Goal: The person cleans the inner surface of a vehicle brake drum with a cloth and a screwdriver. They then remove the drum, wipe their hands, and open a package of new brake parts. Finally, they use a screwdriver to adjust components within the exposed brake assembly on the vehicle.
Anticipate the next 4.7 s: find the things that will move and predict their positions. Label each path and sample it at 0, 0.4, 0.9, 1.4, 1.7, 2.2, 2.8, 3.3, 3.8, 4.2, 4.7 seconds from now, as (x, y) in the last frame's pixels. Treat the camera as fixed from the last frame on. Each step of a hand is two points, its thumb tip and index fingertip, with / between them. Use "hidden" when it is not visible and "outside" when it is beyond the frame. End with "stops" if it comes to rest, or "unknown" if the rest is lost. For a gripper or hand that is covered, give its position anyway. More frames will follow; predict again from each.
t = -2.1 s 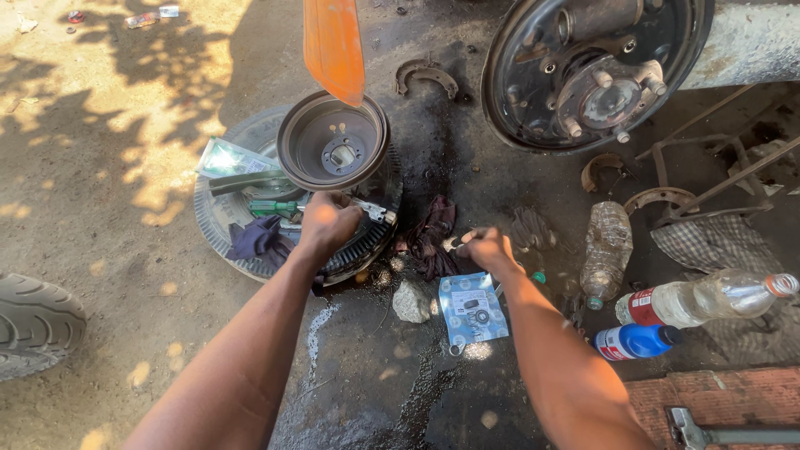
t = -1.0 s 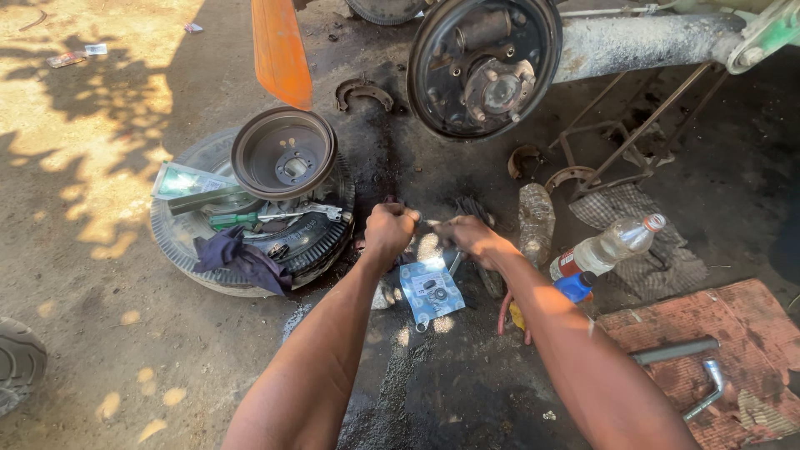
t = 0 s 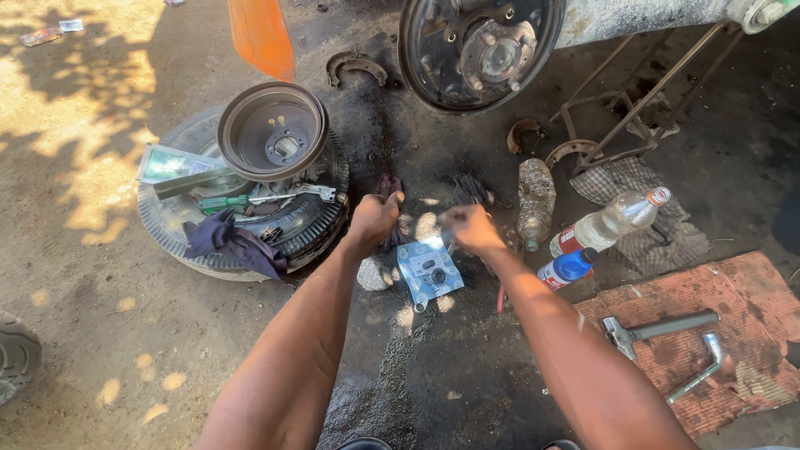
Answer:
green-handled screwdriver: (244, 201) (244, 201) (244, 201) (207, 208) (214, 208) (322, 159) (541, 59) outside outside outside outside
small metal brake piston: (445, 220) (387, 209) hidden hidden hidden hidden (517, 77) outside outside outside outside
small metal brake piston: (396, 198) (375, 203) hidden hidden hidden hidden hidden outside hidden hidden hidden
left hand: (399, 193)/(390, 208) (380, 181)/(381, 213) (283, 199)/(273, 204) (258, 219)/(261, 208) (264, 202)/(267, 200) (324, 146)/(310, 145) (524, 6)/(531, 19) outside outside outside outside
right hand: (442, 219)/(438, 221) (386, 211)/(386, 199) (409, 204)/(407, 197) (469, 206)/(458, 198) (474, 206)/(462, 197) (477, 185)/(469, 185) (537, 67)/(527, 86) outside/(567, 4) outside outside outside

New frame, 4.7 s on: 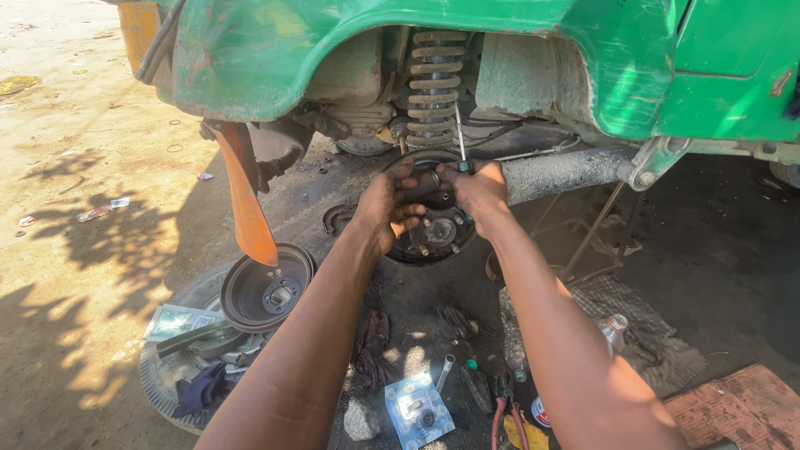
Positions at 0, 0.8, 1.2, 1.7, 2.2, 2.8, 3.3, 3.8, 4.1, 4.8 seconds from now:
green-handled screwdriver: (462, 157) (510, 195) (494, 181) (480, 164) (474, 163) (475, 168) (480, 168) (477, 159) (506, 163) (470, 218)
small metal brake piston: (436, 180) (488, 195) (465, 178) (445, 170) (440, 171) hidden hidden hidden hidden hidden
left hand: (407, 163)/(414, 182) (413, 168)/(416, 174) (414, 171)/(416, 177) (425, 170)/(415, 184) (435, 170)/(405, 188) (439, 169)/(396, 190) stops
right hand: (438, 170)/(441, 177) (490, 196)/(494, 175) (469, 173)/(467, 166) (442, 163)/(451, 172) (439, 163)/(451, 168) (445, 169)/(446, 170) (477, 168)/(487, 167) (480, 163)/(497, 160) (482, 149)/(484, 168) (460, 205)/(469, 224)

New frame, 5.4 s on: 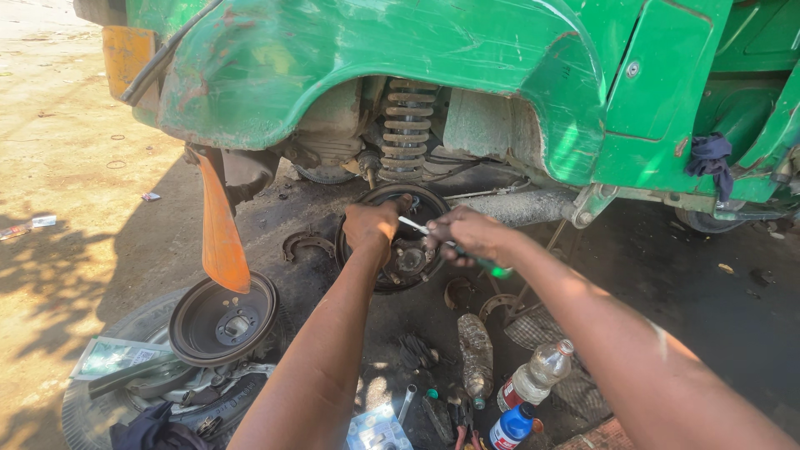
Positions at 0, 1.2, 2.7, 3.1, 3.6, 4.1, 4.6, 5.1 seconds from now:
green-handled screwdriver: (452, 246) (438, 158) (414, 188) (425, 210) (438, 236) (432, 232) (436, 235) (440, 231)
right hand: (431, 224)/(435, 246) (436, 200)/(437, 196) (419, 177)/(412, 157) (433, 209)/(434, 207) (453, 254)/(452, 256) (457, 262)/(438, 225) (455, 257)/(445, 232) (449, 245)/(437, 217)

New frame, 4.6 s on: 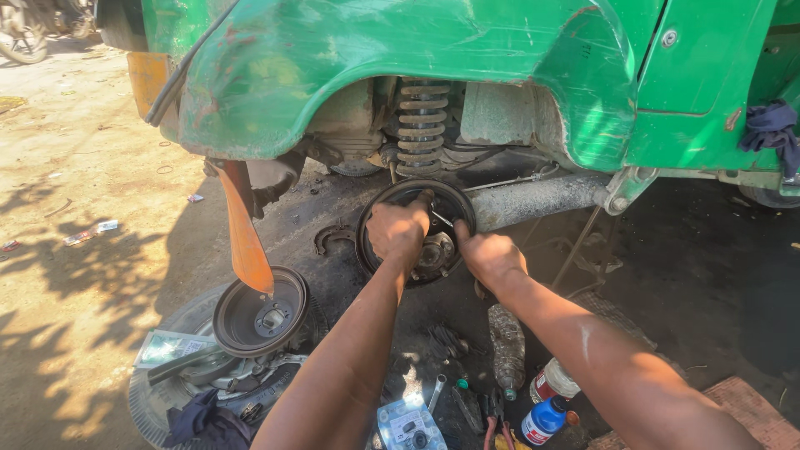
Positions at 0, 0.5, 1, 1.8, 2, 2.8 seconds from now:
left hand: (431, 195)/(392, 216) (429, 193)/(389, 211) (426, 194)/(387, 211) (424, 194)/(391, 213) (427, 193)/(390, 211) (409, 196)/(387, 208)
right hand: (475, 250)/(464, 225) (465, 239)/(453, 210) (458, 226)/(472, 228) (446, 225)/(463, 240) stops

